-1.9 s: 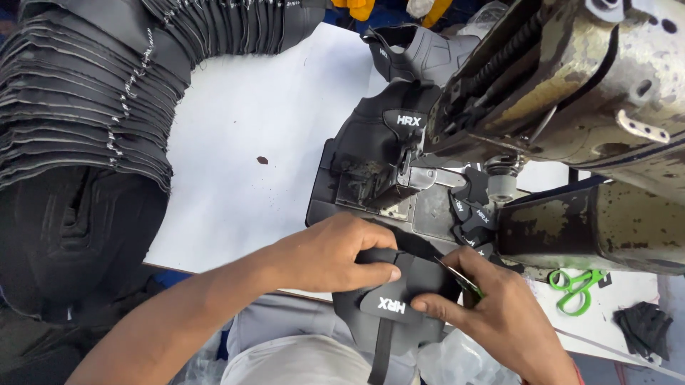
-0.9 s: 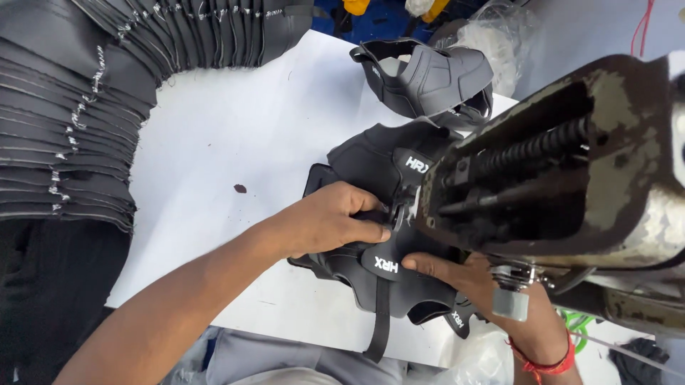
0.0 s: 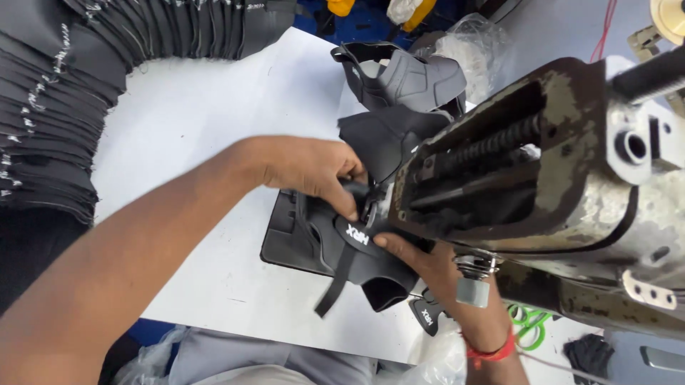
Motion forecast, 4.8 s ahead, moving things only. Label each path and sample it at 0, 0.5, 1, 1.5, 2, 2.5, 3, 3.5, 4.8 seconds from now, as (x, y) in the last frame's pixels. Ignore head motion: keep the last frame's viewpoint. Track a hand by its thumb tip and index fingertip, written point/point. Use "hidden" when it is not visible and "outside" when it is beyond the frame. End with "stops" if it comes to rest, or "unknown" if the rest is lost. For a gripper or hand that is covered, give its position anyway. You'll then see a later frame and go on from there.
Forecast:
black shoe upper with HRX patch: (362, 241) (357, 236) (353, 232) (356, 237) (364, 217) (349, 211) (345, 211) (343, 255) (332, 278)
black shoe upper with HRX patch: (385, 137) (385, 137) (385, 137) (385, 137) (399, 122) (362, 122) (362, 122) (325, 155) (311, 136)
green-handled thread snips: hidden (424, 252) (419, 244) (408, 255) (420, 258) (433, 262) (428, 265) hidden hidden
left hand: (354, 219)/(360, 205) (349, 171)/(354, 145) (361, 238)/(357, 191) (356, 220)/(367, 180) (360, 215)/(349, 177) (354, 215)/(337, 179) (349, 223)/(332, 186) (333, 218)/(321, 222) (261, 235)/(269, 220)
right hand: (381, 250)/(398, 219) (372, 245)/(393, 234) (383, 239)/(404, 229) (387, 238)/(408, 232) (416, 211)/(412, 188) (404, 243)/(422, 228) (397, 251)/(411, 235) (445, 241)/(437, 222) (322, 224)/(354, 224)

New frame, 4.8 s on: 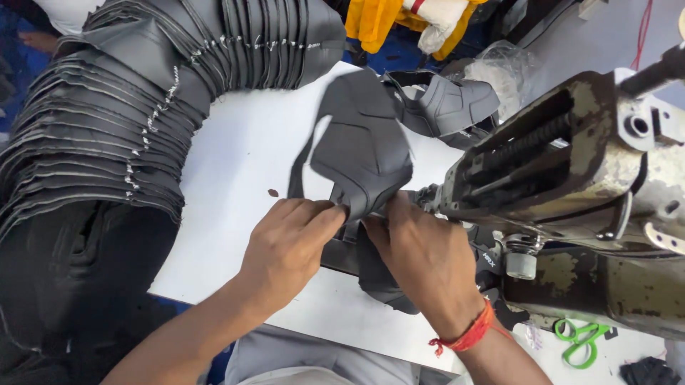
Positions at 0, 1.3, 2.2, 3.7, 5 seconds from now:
black shoe upper with HRX patch: (380, 267) (392, 247) (395, 243) (401, 243) (398, 230)
black shoe upper with HRX patch: (361, 144) (434, 101) stops
green-handled thread snips: hidden (449, 261) (461, 256) (476, 271) (457, 249)
left hand: (324, 224)/(333, 209) (398, 232)/(390, 217) (399, 239)/(394, 219) (396, 238)/(390, 215) (399, 222)/(396, 215)
right hand: (370, 219)/(398, 219) (405, 271)/(423, 258) (421, 243)/(434, 249) (454, 243)/(446, 242) (423, 232)/(433, 227)

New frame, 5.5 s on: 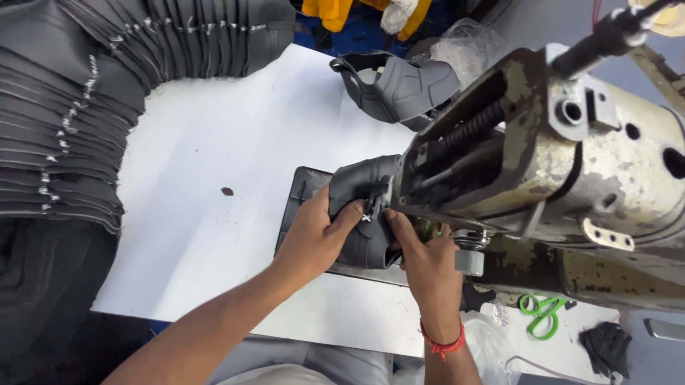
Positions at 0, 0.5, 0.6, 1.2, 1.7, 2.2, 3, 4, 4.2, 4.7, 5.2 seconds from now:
black shoe upper with HRX patch: (364, 214) (362, 214) (363, 215) (366, 202) (365, 191) (362, 196) (356, 231) (365, 219) (369, 216) (371, 199) (361, 181)
green-handled thread snips: (430, 230) (397, 300) (393, 303) (385, 287) (409, 264) (407, 275) (370, 290) (402, 259) (411, 258) (403, 281) (396, 301)
left hand: (360, 204)/(359, 194) (362, 228)/(364, 201) (361, 228)/(364, 200) (363, 214)/(365, 169) (365, 207)/(358, 168) (354, 187)/(336, 207) (360, 225)/(357, 181) (361, 231)/(367, 191) (364, 224)/(366, 183) (381, 190)/(405, 178) (387, 175)/(413, 146)
right hand: (395, 230)/(389, 214) (366, 281)/(380, 251) (365, 281)/(379, 252) (370, 264)/(382, 234) (388, 246)/(396, 215) (387, 252)/(396, 223) (387, 271)/(378, 238) (403, 244)/(397, 220) (408, 242)/(400, 218) (409, 250)/(404, 224) (404, 285)/(397, 259)

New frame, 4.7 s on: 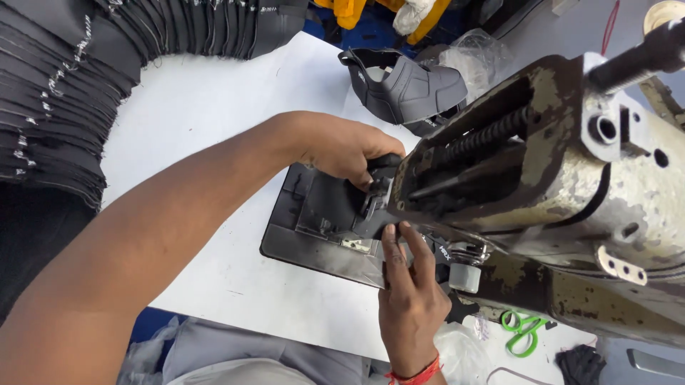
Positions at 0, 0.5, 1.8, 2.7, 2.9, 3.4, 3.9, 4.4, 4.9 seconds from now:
black shoe upper with HRX patch: (359, 198) (351, 179) (354, 161) stops
black shoe upper with strap: hidden hidden outside (282, 275) (289, 300) (350, 340) (361, 343) (359, 333) (355, 335)
black HRX logo patch: hidden hidden (411, 253) (385, 303) (382, 331) (395, 374) (356, 377) (355, 362) (353, 356)
green-handled thread snips: (383, 284) (374, 304) (447, 275) (417, 322) (414, 340) (453, 377) (428, 376) (408, 375) (420, 380)
left hand: (370, 190)/(395, 180) (377, 176)/(406, 149) outside (305, 357)/(311, 308) (306, 361)/(299, 342) (337, 384)/(343, 327) (352, 351)/(352, 316) (351, 367)/(338, 343) (356, 347)/(342, 325)
right hand: (392, 254)/(389, 226) (384, 288)/(380, 262) (415, 274)/(419, 260) (396, 318)/(392, 309) (395, 339)/(393, 330) (407, 367)/(408, 355) unknown

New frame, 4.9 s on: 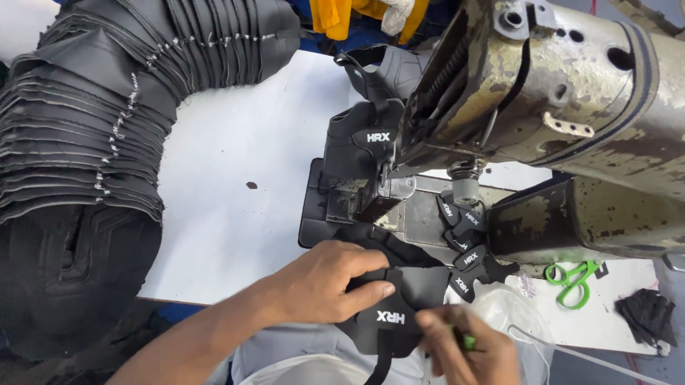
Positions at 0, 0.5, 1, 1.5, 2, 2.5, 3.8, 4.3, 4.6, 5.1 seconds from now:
black shoe upper with strap: (391, 294) (377, 294) (378, 293) (377, 293) (373, 296) (370, 285) (368, 225) (370, 214) (364, 205) (365, 208)
black HRX logo patch: (392, 312) (383, 297) (381, 297) (380, 296) (376, 297) (370, 285) (371, 221) (369, 208) (364, 197) (367, 199)
green-handled thread snips: (461, 332) (442, 271) (440, 272) (440, 271) (440, 275) (432, 264) (432, 205) (425, 200) (421, 197) (425, 201)
left hand: (390, 293)/(376, 281) (380, 279)/(367, 274) (381, 278)/(363, 273) (379, 278)/(367, 273) (376, 277)/(366, 273) (366, 264)/(352, 265) (362, 203)/(368, 203) (358, 194)/(365, 181) (354, 183)/(363, 179) (337, 192)/(340, 151)
right hand: (424, 313)/(424, 317) (394, 295)/(421, 266) (392, 296)/(423, 268) (391, 295)/(425, 264) (399, 302)/(422, 273) (389, 286)/(417, 255) (392, 222)/(406, 205) (393, 213)/(407, 204) (390, 209)/(392, 197) (385, 211)/(397, 196)

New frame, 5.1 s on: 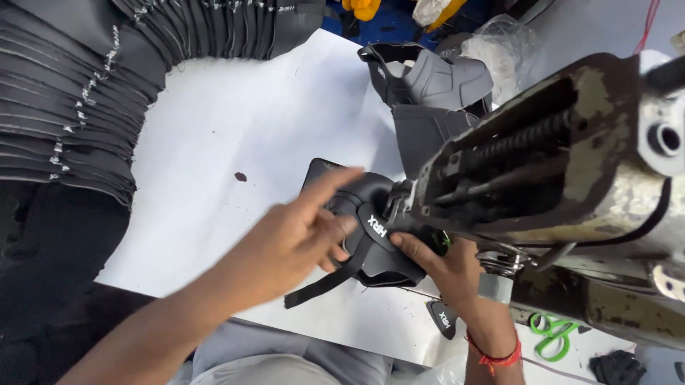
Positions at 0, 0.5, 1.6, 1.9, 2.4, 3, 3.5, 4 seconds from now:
black shoe upper with HRX patch: (426, 134) (426, 134) (426, 134) (400, 111) (392, 116) (335, 158) (334, 165) (333, 140)
black shoe upper with strap: (375, 233) (370, 233) (384, 211) (381, 193) (382, 192) (372, 243) (349, 269) (349, 269)
black HRX logo patch: (379, 224) (374, 218) (379, 188) (378, 184) (382, 177) (375, 225) (374, 228) hidden
green-handled thread snips: (444, 241) (444, 244) hidden hidden hidden hidden (439, 304) (345, 202)
left hand: (351, 224)/(362, 173) (375, 233)/(362, 194) (382, 202)/(375, 171) (376, 203)/(360, 171) (374, 192)/(365, 159) (342, 214)/(327, 238) (311, 187)/(291, 172) (302, 208)/(273, 201)
right hand: (397, 243)/(412, 226) (404, 238)/(418, 217) (430, 219)/(428, 202) (432, 210)/(437, 191) (433, 204)/(451, 181) (479, 229)/(489, 217) (423, 292)/(446, 280) (333, 209)/(368, 214)

